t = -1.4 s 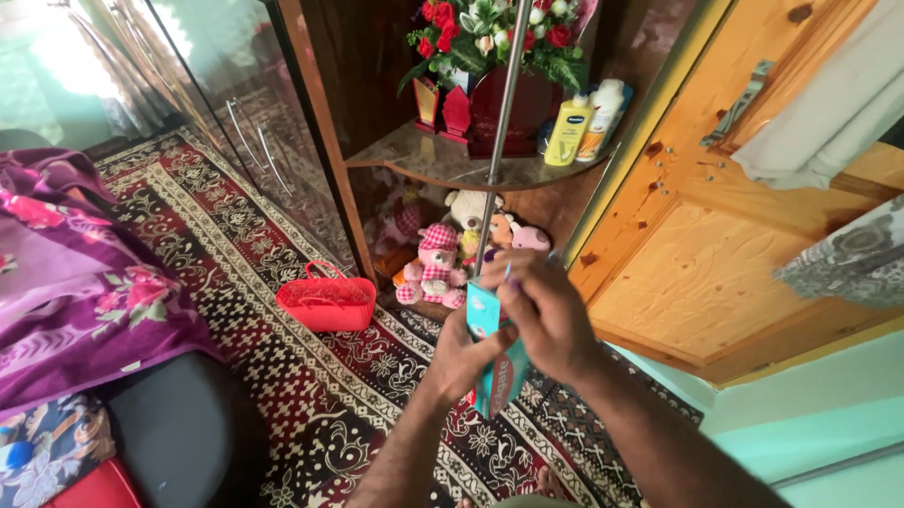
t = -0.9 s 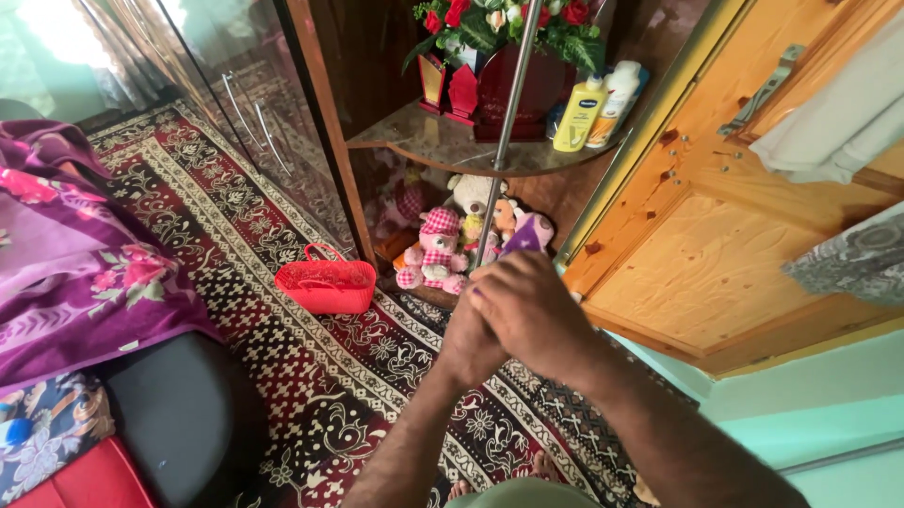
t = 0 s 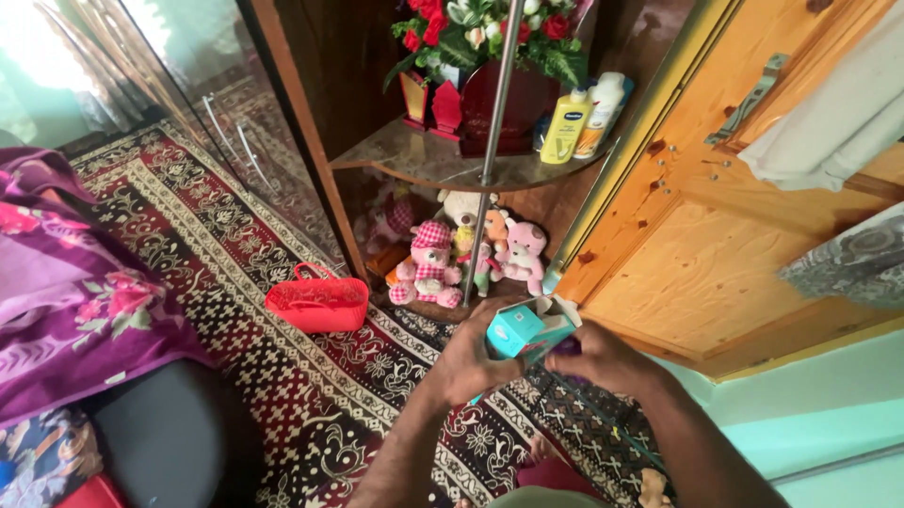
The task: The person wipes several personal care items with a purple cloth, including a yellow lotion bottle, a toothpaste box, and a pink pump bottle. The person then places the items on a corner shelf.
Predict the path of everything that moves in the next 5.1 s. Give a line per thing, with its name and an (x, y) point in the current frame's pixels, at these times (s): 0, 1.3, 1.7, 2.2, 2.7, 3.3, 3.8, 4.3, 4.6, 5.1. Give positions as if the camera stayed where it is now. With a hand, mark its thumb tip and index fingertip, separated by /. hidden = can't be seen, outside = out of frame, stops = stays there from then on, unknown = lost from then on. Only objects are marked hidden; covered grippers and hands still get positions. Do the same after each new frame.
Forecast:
turquoise Colgate toothpaste box: (520, 339) (533, 136) (524, 146) (527, 147) (524, 144) (524, 144) (524, 144) hidden hidden hidden
purple cloth: (566, 349) (558, 135) (549, 149) (554, 179) (557, 171) (541, 214) (429, 320) outside outside hidden
left hand: (518, 372)/(520, 301) (541, 194)/(511, 163) (536, 194)/(496, 171) (523, 174)/(507, 166) (527, 172)/(504, 166) (502, 203)/(493, 192) (407, 316)/(376, 313) outside outside outside
right hand: (545, 366)/(531, 337) (531, 139)/(538, 123) (531, 156)/(536, 137) (537, 182)/(542, 165) (541, 172)/(536, 164) (537, 176)/(531, 185) (452, 304)/(411, 312) outside outside outside

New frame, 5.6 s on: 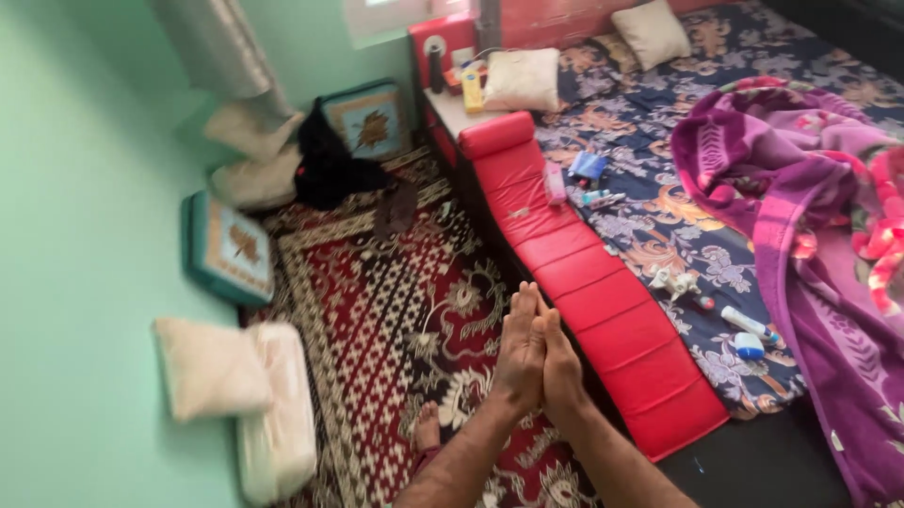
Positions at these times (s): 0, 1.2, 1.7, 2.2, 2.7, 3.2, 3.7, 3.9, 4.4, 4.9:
purple cloth: hidden (543, 144) (551, 155) (557, 163) (605, 77) (604, 83) (603, 90) (610, 81) (631, 55) (610, 49)
pink carton box: (555, 183) (555, 183) (553, 184) (554, 169) (586, 76) (611, 108) (621, 105) (600, 101) (612, 123) (592, 130)
left hand: (538, 315)/(529, 281) (541, 139)/(539, 134) (535, 149)/(534, 138) (528, 139)/(524, 136) (582, 51)/(598, 49) (594, 66)/(616, 63) (588, 101)/(623, 52) (567, 61)/(630, 63) (584, 105)/(625, 80) (564, 105)/(609, 94)
right hand: (557, 310)/(533, 289) (553, 136)/(548, 140) (549, 179)/(570, 177) (547, 155)/(559, 158) (621, 63)/(612, 75) (619, 107)/(627, 98) (593, 66)/(631, 84) (593, 65)/(627, 80) (612, 51)/(637, 53) (586, 53)/(605, 48)

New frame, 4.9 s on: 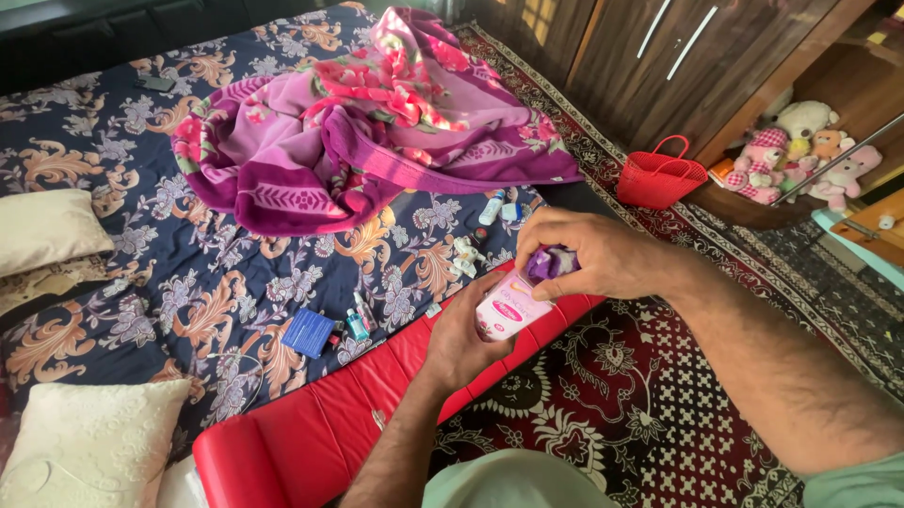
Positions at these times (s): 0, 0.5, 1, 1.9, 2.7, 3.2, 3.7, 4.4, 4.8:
purple cloth: (549, 264) (553, 277) (536, 272) (518, 289) (506, 309) (511, 331) (495, 356) (480, 357) (493, 325)
pink carton box: (514, 303) (516, 321) (494, 284) (477, 280) (478, 293) (485, 330) (472, 359) (459, 362) (468, 328)
left hand: (510, 341)/(498, 275) (506, 362)/(503, 297) (509, 321)/(469, 267) (503, 305)/(454, 273) (492, 306)/(451, 285) (495, 360)/(484, 299) (474, 360)/(470, 344) (467, 347)/(459, 357) (429, 323)/(421, 298)
right hand: (537, 300)/(526, 272) (537, 307)/(529, 290) (521, 278)/(513, 262) (499, 291)/(506, 272) (465, 327)/(474, 283) (489, 358)/(491, 314) (489, 373)/(483, 345) (473, 375)/(465, 344) (467, 349)/(471, 318)

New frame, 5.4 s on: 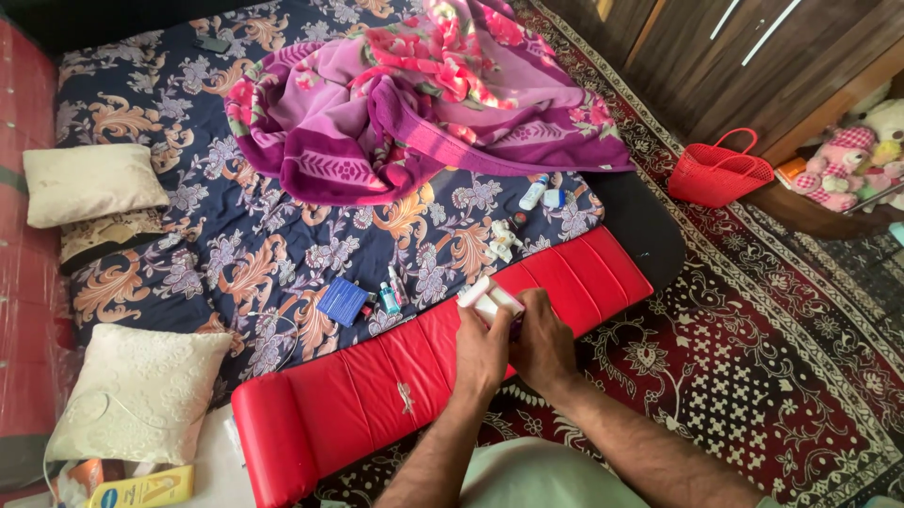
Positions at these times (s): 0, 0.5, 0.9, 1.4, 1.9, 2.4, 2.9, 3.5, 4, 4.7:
purple cloth: (516, 327) (515, 331) (545, 335) (532, 331) (512, 334) (608, 233) (601, 206) (594, 230) (550, 257) (535, 270)
pink carton box: (490, 306) (495, 309) (486, 322) (500, 326) (497, 330) (448, 344) (407, 304) (364, 338) stops
clear pink pump bottle: hidden hidden hidden hidden hidden (560, 260) (545, 256) (540, 277) (522, 260) (549, 304)
left hand: (505, 307)/(476, 297) (479, 302)/(490, 289) (460, 299)/(488, 304) (482, 309)/(484, 315) (484, 315)/(484, 307) (426, 285)/(446, 306) (495, 279)/(474, 247) (507, 250)/(557, 287) (490, 261)/(518, 273) (518, 282)/(556, 321)
right hand: (493, 328)/(520, 302) (484, 331)/(522, 312) (516, 347)/(519, 310) (516, 331)/(511, 320) (498, 337)/(497, 322) (572, 235)/(582, 225) (568, 206)/(571, 205) (578, 223)/(525, 223) (495, 274)/(524, 245) (588, 290)/(537, 289)

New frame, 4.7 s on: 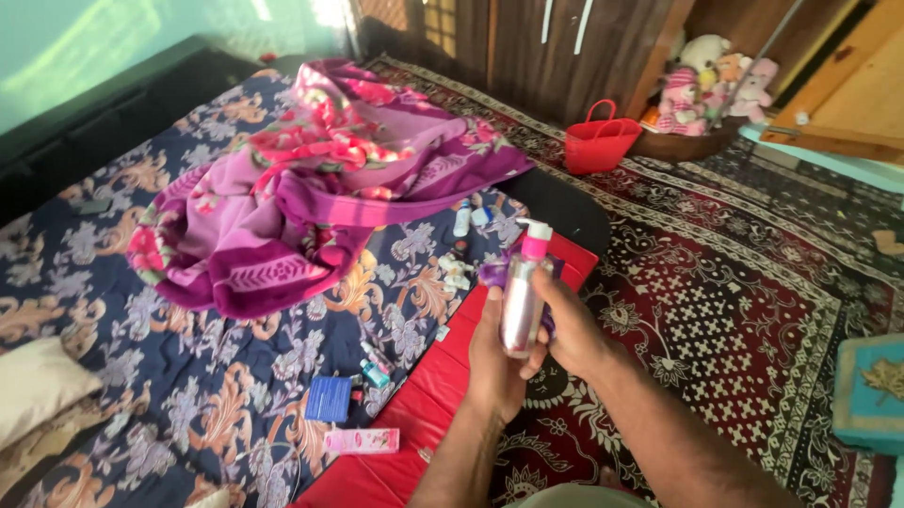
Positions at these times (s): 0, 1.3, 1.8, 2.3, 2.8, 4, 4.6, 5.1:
purple cloth: (499, 275) (784, 221) (801, 111) (773, 70) (789, 61) (809, 59) (825, 60) (831, 63)
clear pink pump bottle: (524, 298) (767, 162) (763, 104) (786, 90) (800, 78) (780, 98) stops
left hand: (490, 292)/(536, 309) (729, 167)/(770, 173) (739, 91)/(779, 101) (769, 85)/(784, 109) (820, 83)/(780, 84) (807, 108)/(759, 101) (795, 108)/(748, 105) (781, 115)/(741, 108)
right hand: (549, 269)/(508, 291) (800, 227)/(788, 202) (827, 91)/(784, 102) (814, 76)/(767, 96) (834, 59)/(774, 70) (808, 57)/(787, 64) (808, 67)/(795, 68) (806, 68)/(807, 75)

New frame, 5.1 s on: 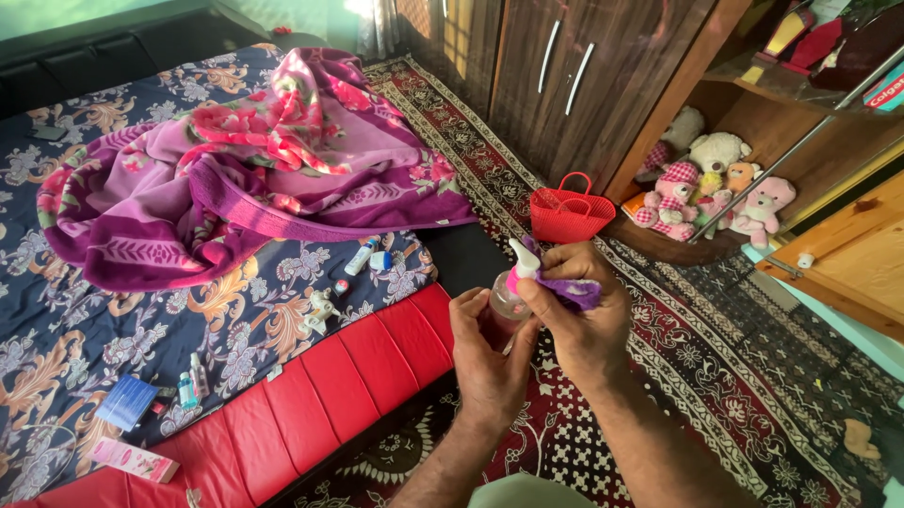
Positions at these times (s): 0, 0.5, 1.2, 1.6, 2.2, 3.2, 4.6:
purple cloth: (569, 289) (572, 288) (570, 272) (564, 261) (560, 263) (532, 307) (557, 279)
right hand: (529, 285)/(542, 292) (529, 283)/(539, 280) (559, 272)/(548, 261) (558, 257)/(547, 250) (560, 263)/(536, 253) (558, 253)/(517, 266) (537, 273)/(539, 267)

